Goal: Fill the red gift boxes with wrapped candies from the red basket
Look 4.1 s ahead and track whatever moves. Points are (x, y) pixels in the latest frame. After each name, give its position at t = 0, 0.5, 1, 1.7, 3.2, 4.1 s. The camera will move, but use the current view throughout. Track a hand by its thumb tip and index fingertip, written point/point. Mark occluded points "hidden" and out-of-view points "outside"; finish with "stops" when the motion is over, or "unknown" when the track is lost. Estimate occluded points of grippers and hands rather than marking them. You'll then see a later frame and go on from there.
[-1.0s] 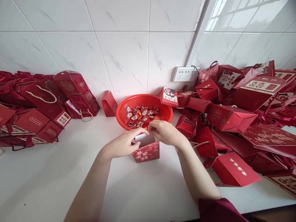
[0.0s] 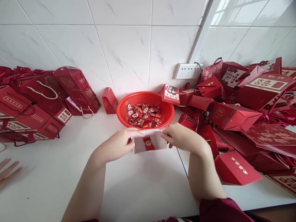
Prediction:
red wrapped candy packet: hidden hidden hidden hidden (155, 137) (163, 143)
left hand: (133, 142)/(147, 137) (135, 143)/(147, 144) (134, 146)/(147, 147) (142, 145)/(143, 136) (149, 155)/(148, 142) (143, 158)/(147, 147)
right hand: (164, 135)/(173, 143) (165, 142)/(166, 145) (163, 145)/(166, 147) (152, 127)/(153, 124) (161, 136)/(159, 138) (171, 140)/(169, 145)

